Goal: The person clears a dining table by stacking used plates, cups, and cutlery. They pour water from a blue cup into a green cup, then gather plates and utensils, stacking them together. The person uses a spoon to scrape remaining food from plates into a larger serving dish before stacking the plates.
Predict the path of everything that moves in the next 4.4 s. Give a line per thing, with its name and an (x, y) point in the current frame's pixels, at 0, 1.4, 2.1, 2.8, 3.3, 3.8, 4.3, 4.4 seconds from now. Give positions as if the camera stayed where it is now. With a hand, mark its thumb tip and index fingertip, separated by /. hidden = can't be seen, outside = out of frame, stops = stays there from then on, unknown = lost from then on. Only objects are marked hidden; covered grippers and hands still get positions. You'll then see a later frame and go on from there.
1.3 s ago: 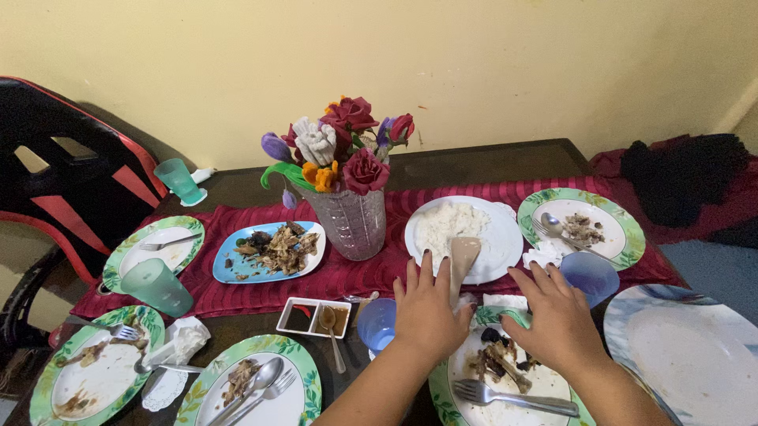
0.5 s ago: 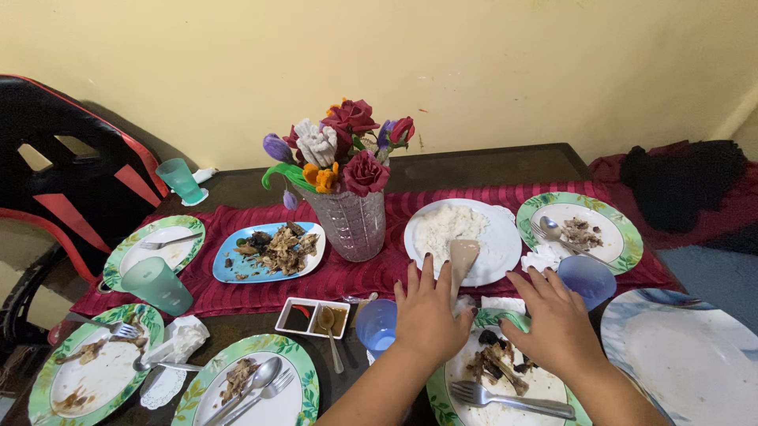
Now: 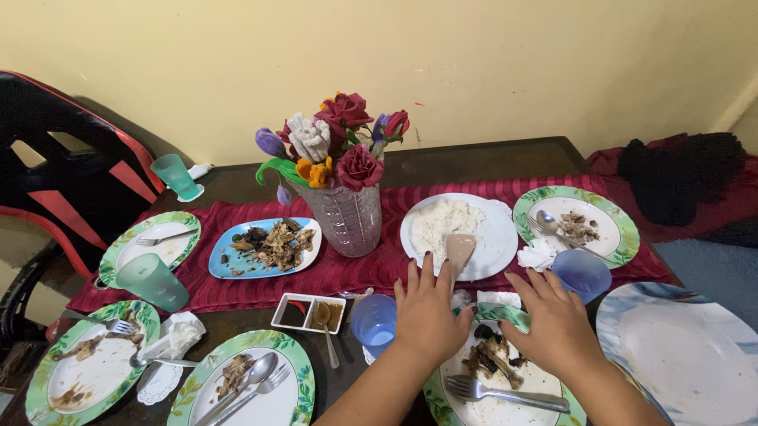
blue plastic cup: (580, 276) (580, 276) (580, 276) (580, 276) (582, 273) (566, 273) (398, 275) (387, 282)
left hand: (469, 314)/(447, 261) (474, 392)/(448, 342) (443, 405)/(441, 387) (442, 393)/(447, 378) (478, 352)/(459, 345) (565, 325)/(526, 254) (426, 311)/(389, 254) (415, 342)/(371, 266)
right hand: (504, 326)/(511, 271) (516, 399)/(513, 341) (520, 418)/(514, 384) (616, 248)/(619, 247) (594, 272)/(587, 265) (570, 276)/(557, 267) (402, 319)/(402, 241) (393, 317)/(394, 245)

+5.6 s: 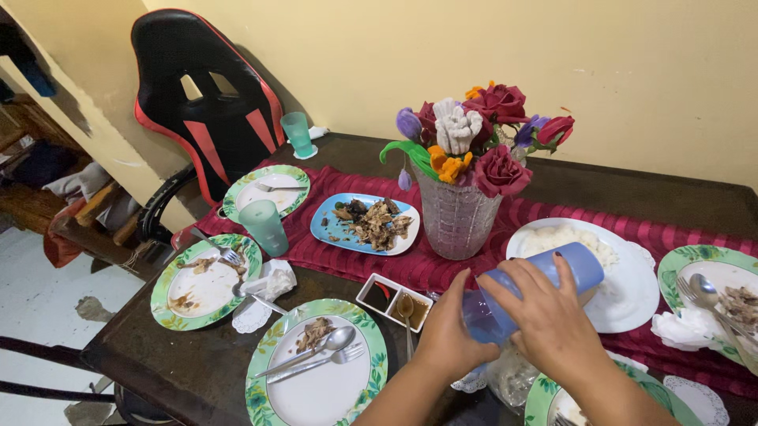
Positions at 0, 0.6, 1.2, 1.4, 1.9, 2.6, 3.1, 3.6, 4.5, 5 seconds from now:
blue plastic cup: (540, 282) (536, 290) (491, 325) (485, 337) (480, 344) (473, 347) (462, 345) stops
blue plastic cup: (482, 317) (477, 319) (445, 262) (472, 281) (479, 326) (472, 333) (458, 329) stops
left hand: (495, 351)/(460, 269) (489, 352)/(456, 268) (459, 289)/(422, 206) (485, 308)/(448, 224) (489, 362)/(460, 286) (480, 375)/(452, 298) (437, 306)/(399, 248) (291, 272)/(262, 241) (257, 242)/(234, 219) (267, 255)/(257, 228)
right hand: (517, 338)/(477, 270) (512, 335)/(506, 261) (479, 349)/(507, 290) (463, 352)/(498, 301) (464, 358)/(483, 325) (461, 388)/(501, 315) (426, 340)/(455, 259) (300, 292)/(315, 227) (266, 249)/(263, 210) (275, 247)/(275, 235)

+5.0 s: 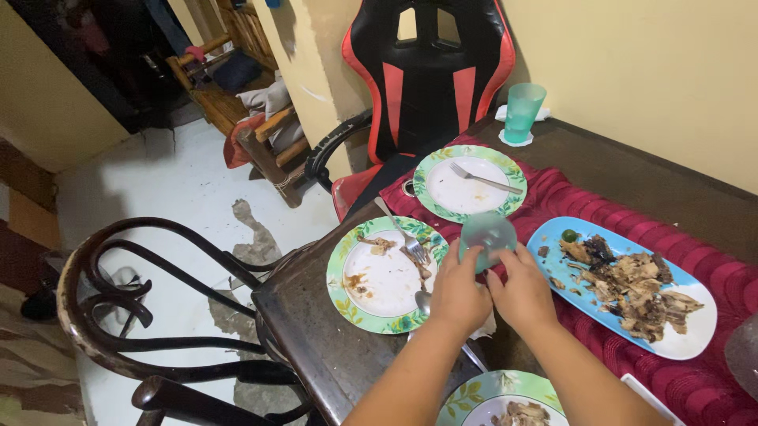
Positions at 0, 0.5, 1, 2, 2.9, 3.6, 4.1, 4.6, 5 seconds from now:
green plastic cup: (487, 239) (536, 271) outside outside outside outside outside stops
left hand: (480, 285)/(478, 244) (544, 307)/(494, 231) outside outside outside outside outside outside/(693, 403) (609, 330)/(596, 252)
right hand: (490, 276)/(494, 259) (541, 302)/(558, 296) outside outside unknown

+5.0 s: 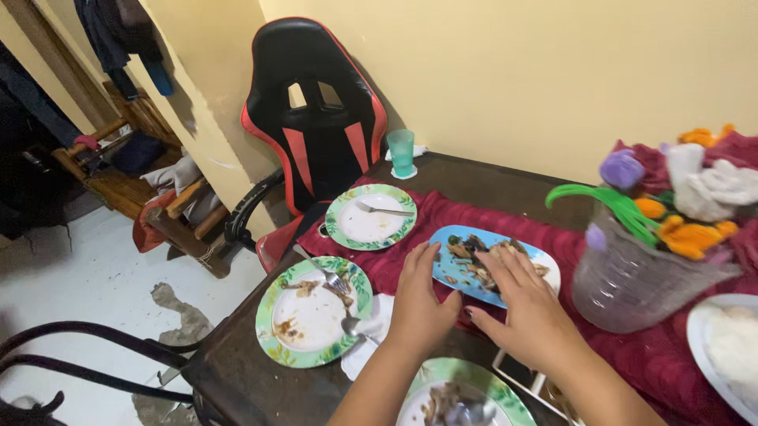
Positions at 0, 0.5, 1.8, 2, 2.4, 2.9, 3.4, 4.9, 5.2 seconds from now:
left hand: (454, 294)/(434, 244) (434, 273)/(415, 230) outside outside outside outside/(121, 417) (137, 378)/(148, 315) (181, 271)/(199, 230) (237, 226)/(246, 190)
right hand: (474, 313)/(484, 253) (448, 281)/(445, 226) outside outside outside outside (147, 414)/(167, 343) (203, 305)/(231, 259) (256, 252)/(276, 207)

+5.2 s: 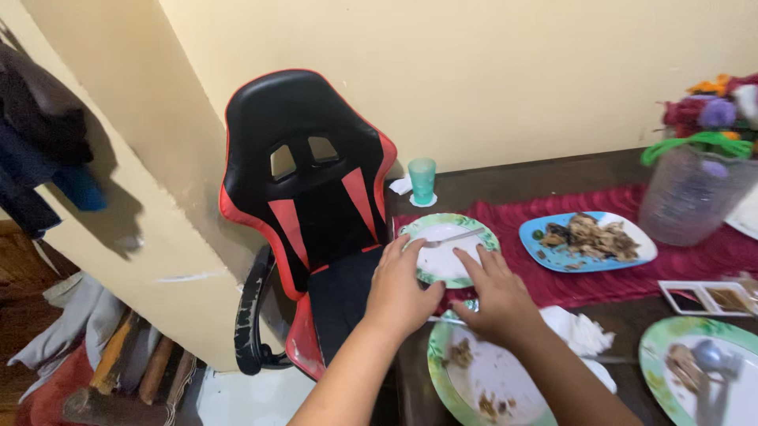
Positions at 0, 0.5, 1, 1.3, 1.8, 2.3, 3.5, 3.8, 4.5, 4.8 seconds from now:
green plastic cup: (422, 181) (422, 181) (422, 181) (422, 181) (416, 178) (418, 182) (504, 236) (531, 287) outside outside
left hand: (440, 285)/(420, 241) (449, 230)/(435, 194) (439, 207)/(426, 177) (430, 205)/(420, 179) (430, 211)/(419, 188) (431, 219)/(422, 198) (532, 258)/(497, 219) (559, 321)/(516, 266) outside/(748, 397) outside
right hand: (454, 308)/(456, 245) (455, 246)/(459, 199) (449, 217)/(452, 179) (433, 205)/(434, 176) (420, 199)/(419, 174) (419, 191)/(428, 184) (510, 259)/(521, 222) (537, 326)/(562, 240) outside outside

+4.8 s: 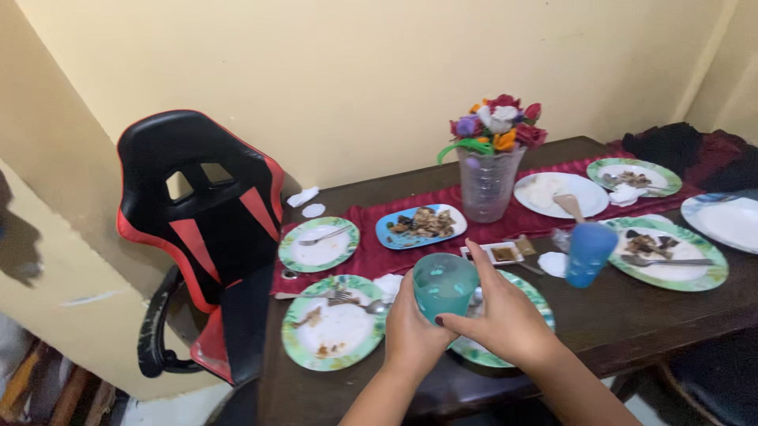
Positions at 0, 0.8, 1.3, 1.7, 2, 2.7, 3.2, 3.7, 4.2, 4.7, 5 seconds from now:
blue plastic cup: (591, 250) (591, 250) (591, 250) (591, 250) (584, 236) (575, 240) (579, 244) (582, 250) (568, 234) (594, 174) (601, 187)
green plastic cup: (582, 273) hidden hidden hidden hidden hidden hidden hidden (586, 257) (618, 196) (624, 203)
green plastic cup: (444, 288) (621, 286) (670, 244) (671, 223) (642, 213) (622, 209) (637, 205) (622, 204) (610, 210) (593, 236) (600, 241)
left hand: (463, 318)/(428, 267) (640, 313)/(594, 271) (698, 261)/(642, 231) (697, 249)/(648, 214) (613, 250)/(577, 215) (602, 250)/(561, 214) (606, 254)/(563, 220) (614, 253)/(565, 222) (595, 241)/(546, 206) (629, 176)/(570, 147) (636, 187)/(574, 161)
right hand: (442, 325)/(471, 237) (608, 321)/(629, 246) (656, 274)/(647, 231) (667, 248)/(657, 206) (640, 238)/(632, 199) (623, 235)/(598, 195) (631, 232)/(592, 202) (611, 227)/(582, 217) (611, 231)/(602, 196) (591, 252)/(578, 221) (587, 251)/(576, 219)

